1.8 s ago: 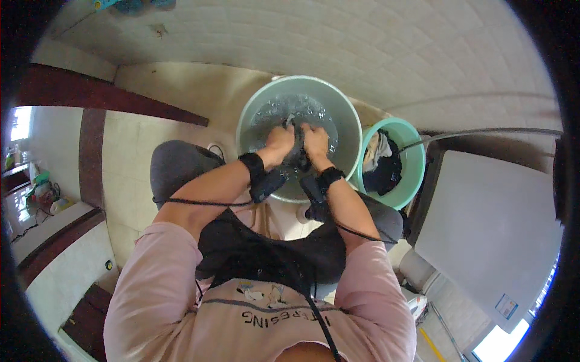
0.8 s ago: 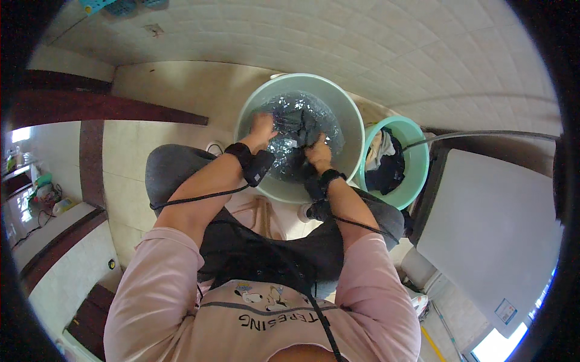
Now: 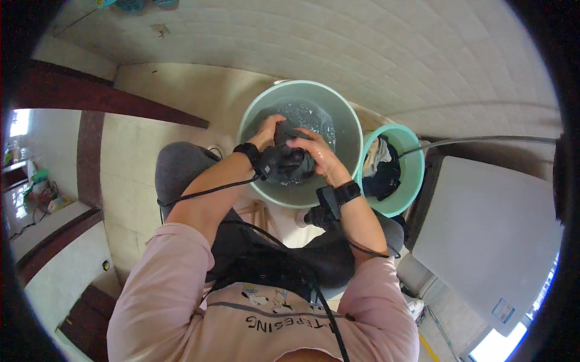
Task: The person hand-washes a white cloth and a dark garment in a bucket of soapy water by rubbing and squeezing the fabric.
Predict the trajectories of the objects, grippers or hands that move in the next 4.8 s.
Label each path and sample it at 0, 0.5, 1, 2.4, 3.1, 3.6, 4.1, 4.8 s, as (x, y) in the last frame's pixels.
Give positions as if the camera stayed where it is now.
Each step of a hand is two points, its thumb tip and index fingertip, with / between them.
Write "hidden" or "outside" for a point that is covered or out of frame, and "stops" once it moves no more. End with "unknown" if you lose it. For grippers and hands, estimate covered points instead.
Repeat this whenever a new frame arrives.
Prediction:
dark gray garment: (290, 152) (297, 158) (281, 144) (288, 133) (292, 149) (304, 157) (284, 141) (296, 151)
left hand: (284, 114)/(286, 123) (296, 139)/(289, 141) (272, 126)/(267, 122) (276, 121)/(272, 115) (283, 119)/(283, 123) (299, 141)/(294, 144) (272, 122)/(269, 117) (296, 125)/(296, 125)
right hand: (293, 142)/(289, 133) (301, 133)/(311, 140) (288, 159)/(293, 146) (285, 165)/(299, 144) (299, 144)/(289, 131) (308, 132)/(317, 131) (290, 156)/(299, 143) (297, 131)/(297, 132)

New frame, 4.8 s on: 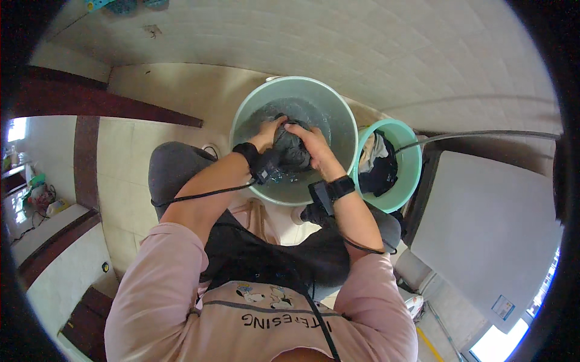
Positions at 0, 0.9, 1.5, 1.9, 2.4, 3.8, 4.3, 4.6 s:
dark gray garment: (289, 148) (283, 135) (283, 146) (298, 147) (278, 130) (294, 137) (291, 149) (301, 136)
left hand: (288, 121)/(288, 121) (278, 123)/(270, 121) (280, 110)/(285, 118) (290, 125)/(288, 137) (268, 118)/(262, 112) (281, 123)/(274, 113) (293, 136)/(283, 106) (288, 170)/(296, 108)
right hand: (289, 128)/(289, 128) (293, 156)/(300, 140) (285, 140)/(281, 132) (299, 125)/(308, 124) (285, 161)/(294, 140) (310, 135)/(323, 131) (302, 151)/(308, 136) (311, 142)/(311, 119)

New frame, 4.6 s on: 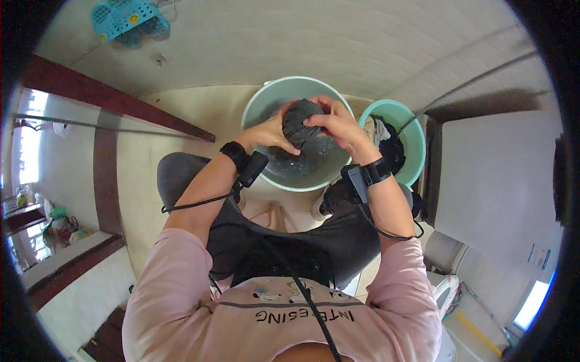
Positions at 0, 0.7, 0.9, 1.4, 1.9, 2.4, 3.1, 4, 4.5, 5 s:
dark gray garment: (301, 122) (297, 105) (298, 107) (301, 112) (290, 114) (287, 117) (295, 116) (290, 130) (290, 144) (286, 157)
left hand: (296, 155)/(294, 103) (272, 99)/(279, 80) (278, 96)/(293, 78) (278, 84)/(301, 85) (286, 87)/(297, 84) (290, 92)/(290, 95) (296, 102)/(288, 96) (302, 116)/(309, 121) (304, 127)/(303, 140) (307, 138)/(304, 145)
right hand: (308, 122)/(305, 105) (340, 119)/(331, 110) (331, 121)/(311, 120) (336, 110)/(305, 111) (307, 137)/(295, 122) (289, 145)/(299, 125) (311, 119)/(312, 112) (306, 124)/(313, 120) (281, 168)/(280, 159) (274, 191)/(266, 186)

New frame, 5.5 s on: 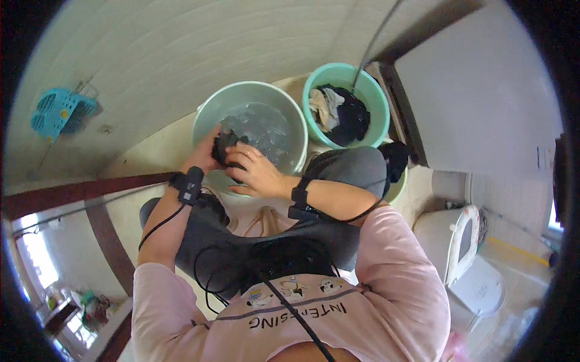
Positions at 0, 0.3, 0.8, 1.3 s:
dark gray garment: (227, 149) (243, 124) (428, 167) (398, 161)
left hand: (217, 133)/(225, 137) (214, 106)/(243, 114) (226, 132)/(228, 132) (217, 129)/(218, 129)
right hand: (237, 186)/(230, 173) (262, 133)/(272, 110) (452, 158)/(453, 160) (420, 175)/(421, 178)

